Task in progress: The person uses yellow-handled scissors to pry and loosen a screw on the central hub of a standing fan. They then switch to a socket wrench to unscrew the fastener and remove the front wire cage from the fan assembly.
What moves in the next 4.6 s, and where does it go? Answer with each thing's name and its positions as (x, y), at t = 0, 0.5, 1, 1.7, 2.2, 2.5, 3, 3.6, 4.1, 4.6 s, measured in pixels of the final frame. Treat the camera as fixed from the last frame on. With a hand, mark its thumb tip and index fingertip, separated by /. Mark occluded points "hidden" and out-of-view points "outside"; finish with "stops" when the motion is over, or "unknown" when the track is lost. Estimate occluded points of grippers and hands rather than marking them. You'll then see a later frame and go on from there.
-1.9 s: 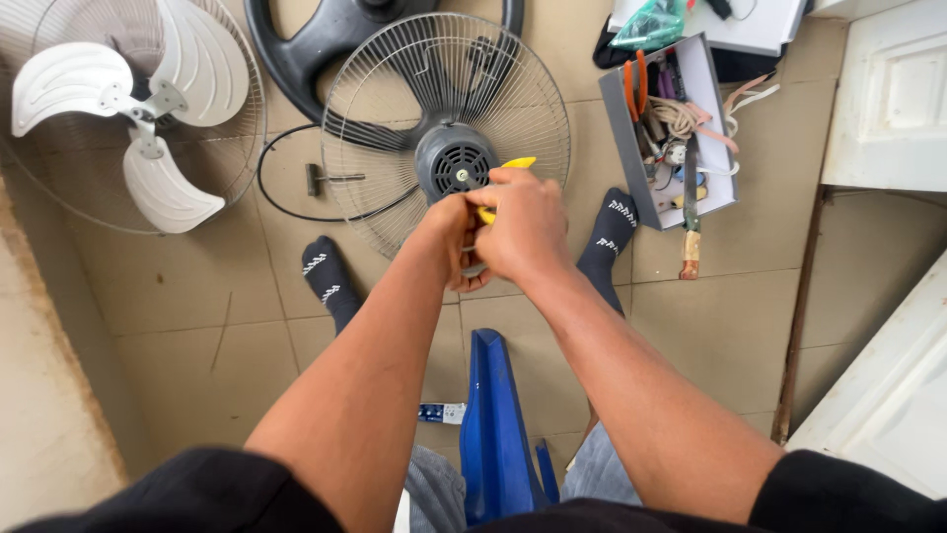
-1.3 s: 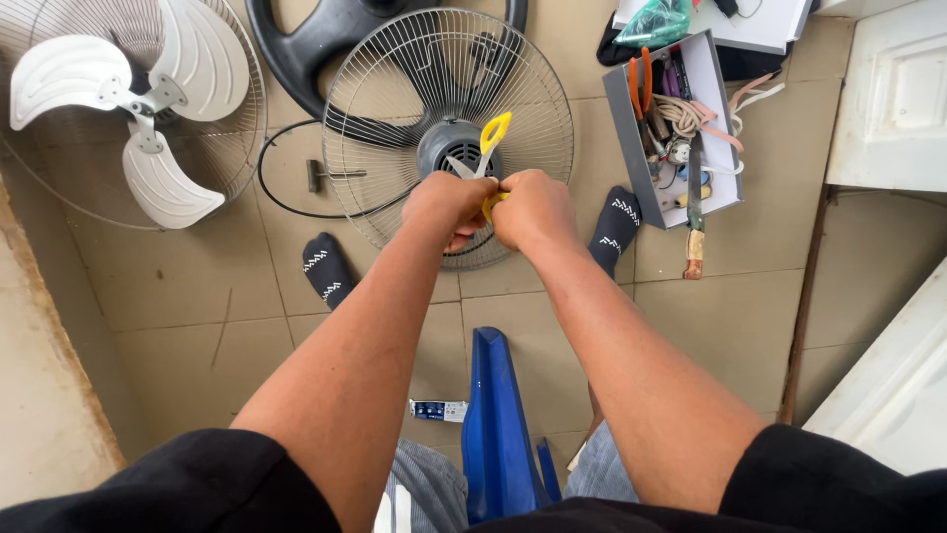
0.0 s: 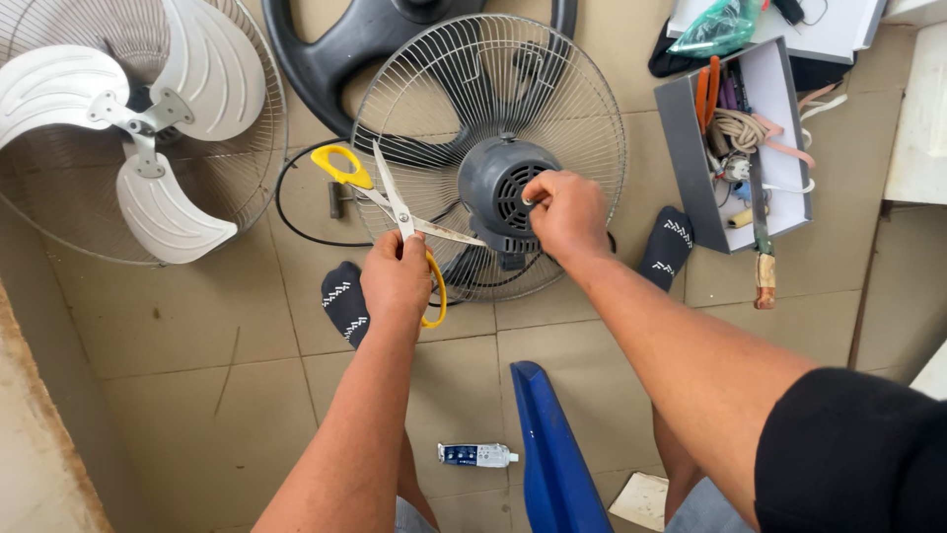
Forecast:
yellow-handled scissors: (402, 218) (428, 193) (423, 197) (419, 198) (419, 197) (417, 195) (420, 197) (415, 198) (413, 198) (417, 191)
left hand: (418, 235)/(422, 243) (439, 220)/(439, 222) (435, 220)/(436, 221) (431, 218)/(432, 221) (432, 217)/(435, 220) (431, 215)/(434, 218) (433, 218)/(436, 223) (429, 217)/(434, 219) stops
right hand: (535, 200)/(527, 190) (521, 199)/(508, 193) (517, 202)/(503, 199) (525, 211)/(526, 207) (522, 192)/(527, 198) (530, 193)/(520, 199) (522, 189)/(530, 193) (526, 184)/(530, 191) (526, 195)/(526, 191) (520, 203)/(519, 197)

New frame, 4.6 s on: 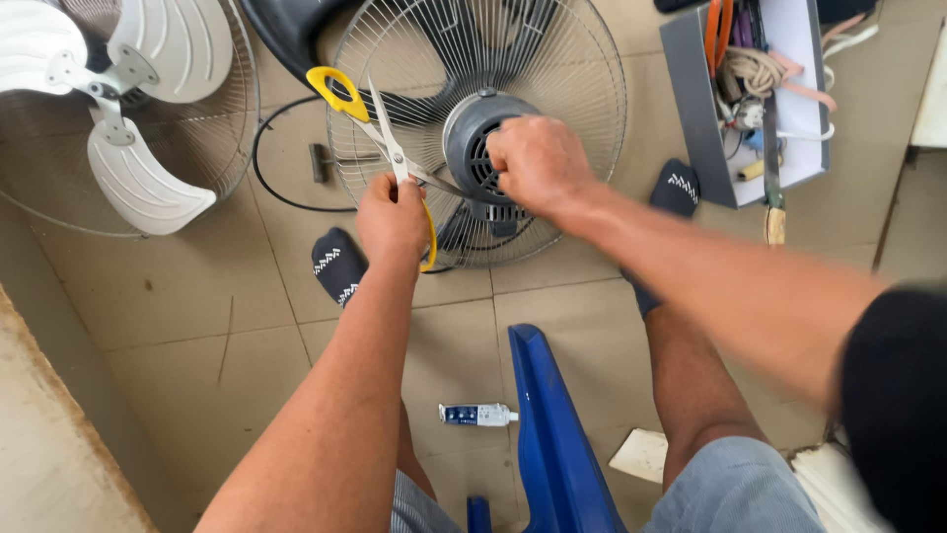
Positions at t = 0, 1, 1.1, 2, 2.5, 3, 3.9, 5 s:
yellow-handled scissors: (397, 160) (415, 89) (411, 98) (462, 111) (458, 111) (462, 113) (459, 116) (454, 117)
left hand: (412, 184)/(412, 188) (428, 153)/(401, 113) (423, 154)/(399, 115) (477, 163)/(446, 155) stops
right hand: (508, 172)/(506, 166) (528, 170)/(538, 186) (522, 172)/(533, 171) (507, 167)/(508, 188) (509, 192)/(525, 195) (511, 189)/(529, 179) (514, 188)/(529, 188) (504, 182)/(506, 182)

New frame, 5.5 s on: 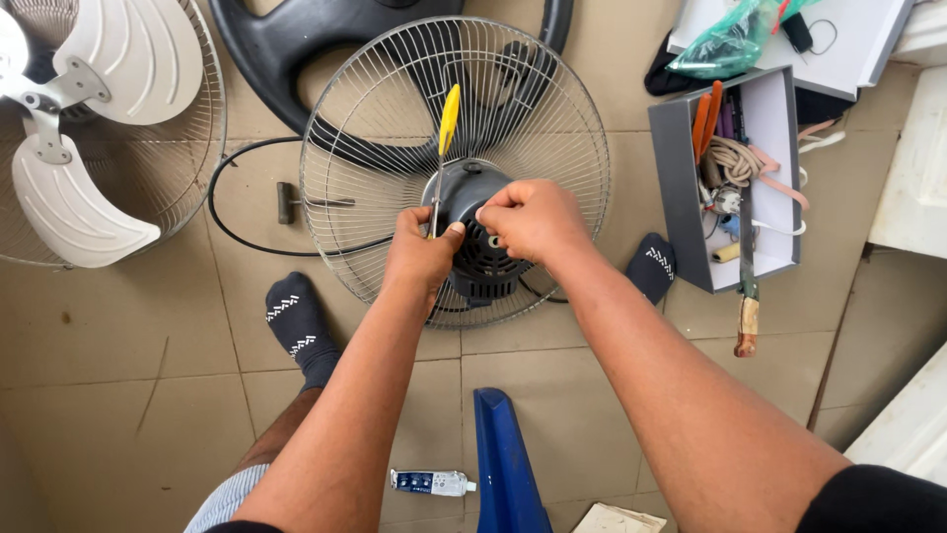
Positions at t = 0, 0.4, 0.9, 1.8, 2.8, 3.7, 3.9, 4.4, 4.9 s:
yellow-handled scissors: (440, 175) (411, 156) (359, 127) (332, 129) hidden hidden hidden hidden hidden
left hand: (461, 226)/(432, 211) (437, 209)/(419, 193) (392, 180)/(375, 164) (368, 172)/(347, 154) unknown
right hand: (481, 213)/(487, 217) (460, 175)/(479, 162) (450, 149)/(451, 144) (426, 157)/(427, 139) unknown

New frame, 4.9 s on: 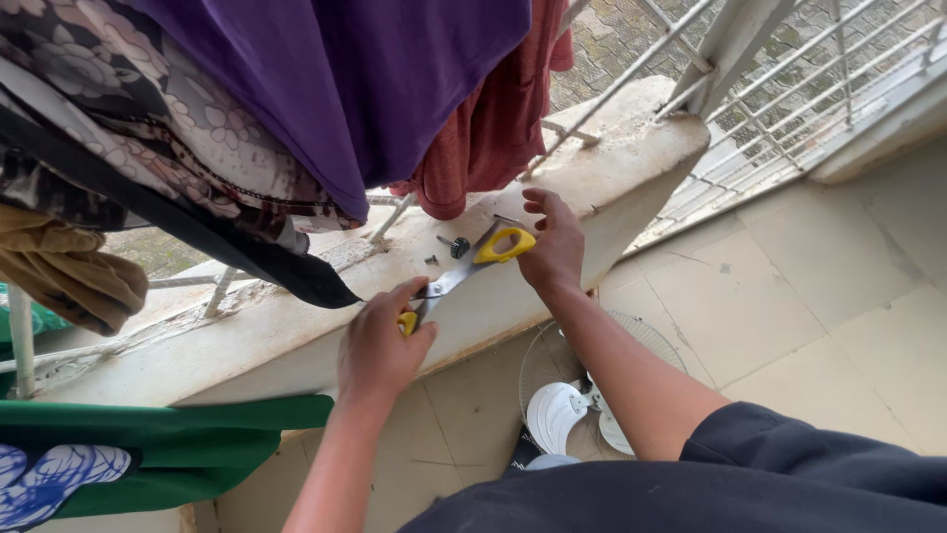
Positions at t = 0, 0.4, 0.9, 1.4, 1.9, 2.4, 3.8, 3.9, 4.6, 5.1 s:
yellow-handled scissors: (441, 286) (443, 280) (425, 299) (543, 407) outside outside outside outside outside outside
left hand: (432, 327)/(420, 279) (429, 322)/(424, 271) (395, 340)/(407, 281) (504, 442)/(528, 386) outside outside outside outside outside outside
right hand: (507, 235)/(527, 196) (507, 250)/(527, 222) (515, 265)/(543, 237) (527, 441)/(537, 384) outside outside outside outside outside outside

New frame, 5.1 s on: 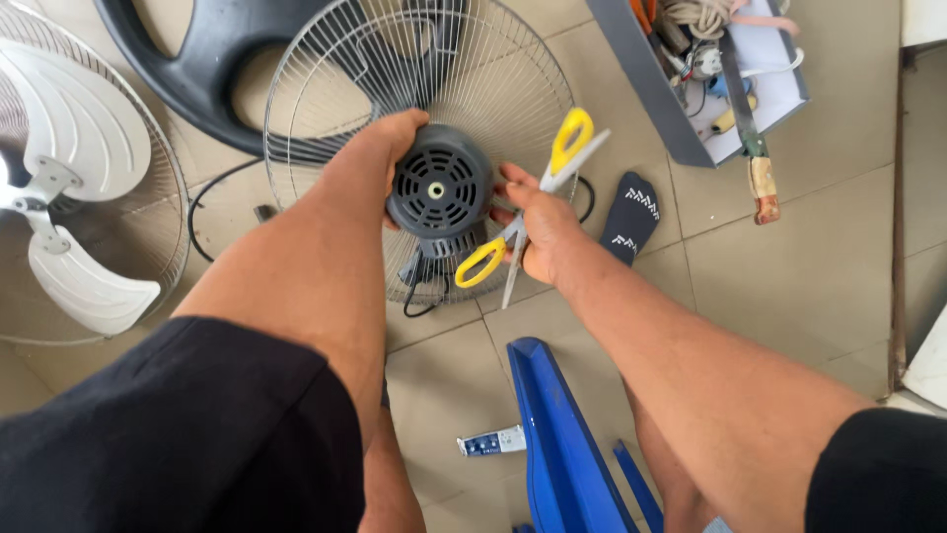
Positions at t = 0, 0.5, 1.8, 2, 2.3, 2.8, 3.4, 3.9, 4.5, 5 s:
yellow-handled scissors: (530, 207) (534, 238) (343, 228) (350, 243) (352, 262) (387, 294) (474, 311) (569, 175) (529, 202) (591, 318)
fan motor head with wire cage: (432, 155) (422, 181) (438, 111) (427, 98) (425, 112) (437, 167) (464, 204) (480, 186) (468, 201) (476, 219)
left hand: (422, 109)/(413, 146) (383, 186)/(386, 181) (327, 221)/(392, 208) (348, 227)/(408, 204) (339, 234)/(413, 238) (404, 229)/(368, 239) (470, 283)/(405, 248) (479, 267)/(419, 224) (516, 249)/(456, 196) (527, 265)/(480, 214)
right hand: (511, 186)/(502, 165) (516, 227)/(499, 206) (368, 241)/(358, 228) (343, 237)/(370, 234) (373, 261)/(380, 253) (416, 303)/(409, 293) (522, 348)/(491, 340) (553, 215)/(521, 147) (526, 242)/(487, 193) (571, 312)/(549, 288)

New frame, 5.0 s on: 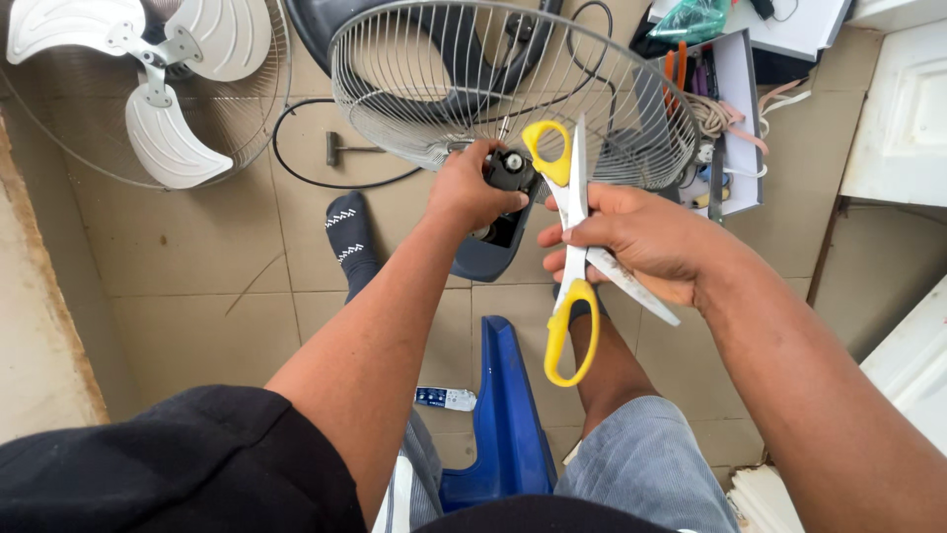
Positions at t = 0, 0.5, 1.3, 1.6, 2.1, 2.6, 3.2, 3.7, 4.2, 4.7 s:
yellow-handled scissors: (574, 244) (582, 277) (568, 249) (612, 216) (606, 195) (599, 192) (582, 151) (598, 194) (684, 129) (678, 151)
fan motor head with wire cage: (496, 148) (496, 147) (500, 151) (504, 151) (509, 146) (507, 146) (507, 154) (500, 159) (528, 103) (537, 108)
left hand: (523, 205)/(498, 148) (525, 207)/(498, 147) (523, 213)/(501, 158) (525, 209)/(511, 152) (531, 206)/(513, 144) (544, 206)/(513, 145) (530, 203)/(511, 149) (532, 222)/(516, 155) (571, 142)/(553, 88) (571, 105)/(532, 69)
right hand: (563, 229)/(546, 213) (563, 260)/(548, 254) (631, 281)/(601, 239) (679, 240)/(644, 227) (640, 220)/(637, 208) (635, 224)/(639, 199) (706, 172)/(637, 143) (634, 203)/(613, 183) (722, 185)/(710, 127) (708, 198)/(693, 154)

